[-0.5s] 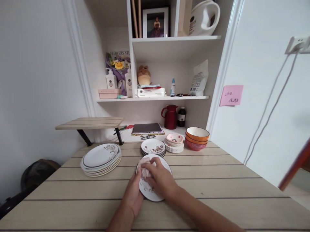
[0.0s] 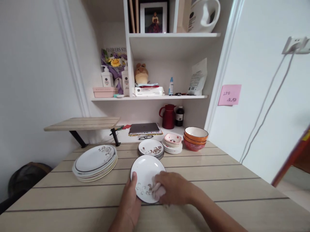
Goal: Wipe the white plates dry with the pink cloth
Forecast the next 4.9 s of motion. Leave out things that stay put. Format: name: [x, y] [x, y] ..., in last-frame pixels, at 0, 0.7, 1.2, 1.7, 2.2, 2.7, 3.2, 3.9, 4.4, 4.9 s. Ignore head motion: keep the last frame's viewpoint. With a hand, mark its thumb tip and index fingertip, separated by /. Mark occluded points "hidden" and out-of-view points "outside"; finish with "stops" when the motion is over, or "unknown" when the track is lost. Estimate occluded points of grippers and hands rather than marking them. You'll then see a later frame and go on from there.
white floral plate: [148, 179] [152, 182] [154, 183] [155, 185] [157, 190] [156, 186] stops
pink cloth: [159, 191] [163, 183] [159, 168] [151, 169] [146, 168] [155, 166] [155, 195] [160, 168] [146, 184] [166, 177]
left hand: [139, 172]/[142, 168] [141, 171]/[145, 168] [142, 171]/[146, 168] [141, 171]/[146, 169] [139, 170]/[149, 169] [139, 170]/[148, 168] [133, 171]/[149, 172] [136, 170]/[147, 169] [134, 171]/[147, 171] [137, 170]/[147, 170]
right hand: [162, 202]/[157, 188] [167, 191]/[162, 183] [163, 172]/[159, 165] [152, 174]/[150, 166] [149, 176]/[146, 169] [160, 172]/[155, 165] [159, 209]/[152, 198] [165, 174]/[161, 166] [147, 195]/[144, 182] [170, 185]/[164, 176]

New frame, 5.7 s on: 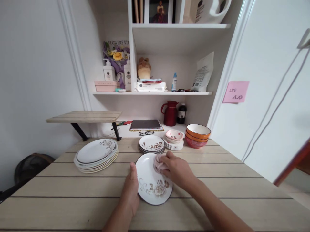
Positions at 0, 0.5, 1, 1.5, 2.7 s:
pink cloth: [159, 163] [146, 181] [152, 158] [151, 199] [165, 192]
right hand: [165, 170]/[161, 163] [150, 189]/[146, 177] [155, 167]/[153, 159] [159, 212]/[148, 204] [171, 199]/[163, 191]

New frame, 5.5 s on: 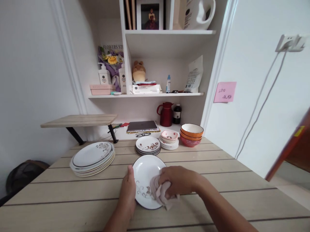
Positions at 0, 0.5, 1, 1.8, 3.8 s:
pink cloth: [162, 192] [144, 161] [163, 187] [161, 195] [165, 181]
right hand: [168, 197]/[161, 189] [147, 172]/[144, 164] [168, 190]/[162, 184] [165, 202]/[159, 193] [166, 184]/[163, 178]

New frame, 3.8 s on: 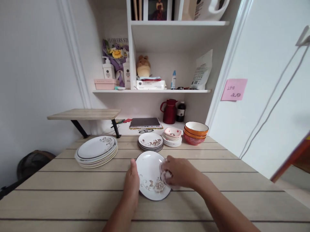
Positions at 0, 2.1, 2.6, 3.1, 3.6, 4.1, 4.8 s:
pink cloth: [167, 176] [145, 166] [165, 191] [152, 156] [149, 182] [153, 155] [168, 180]
right hand: [167, 179]/[165, 173] [146, 173]/[143, 166] [163, 194]/[158, 186] [155, 163]/[152, 158] [152, 190]/[147, 182] [154, 162]/[152, 156] [170, 182]/[164, 178]

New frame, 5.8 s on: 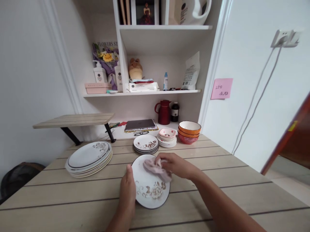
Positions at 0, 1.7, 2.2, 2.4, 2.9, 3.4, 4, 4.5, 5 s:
pink cloth: [157, 169] [148, 162] [156, 166] [151, 168] [141, 165] [152, 185] [136, 171] [150, 161] [139, 186]
right hand: [163, 169]/[157, 168] [151, 169]/[150, 154] [161, 160]/[155, 154] [154, 165]/[148, 160] [145, 175]/[140, 159] [157, 191]/[156, 193] [142, 177]/[137, 173] [157, 165]/[151, 161] [144, 192]/[139, 183]

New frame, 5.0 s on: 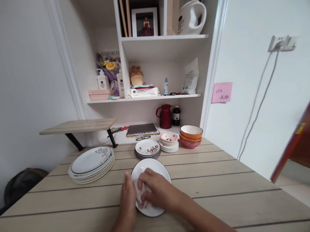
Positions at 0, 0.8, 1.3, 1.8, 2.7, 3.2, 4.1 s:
pink cloth: [141, 193] [143, 190] [148, 164] [149, 207] [139, 174] [155, 166] [155, 192]
right hand: [146, 199]/[141, 190] [149, 197]/[144, 187] [151, 170]/[149, 163] [154, 213]/[147, 209] [148, 187]/[140, 182] [162, 171]/[159, 174] [162, 198]/[160, 197]

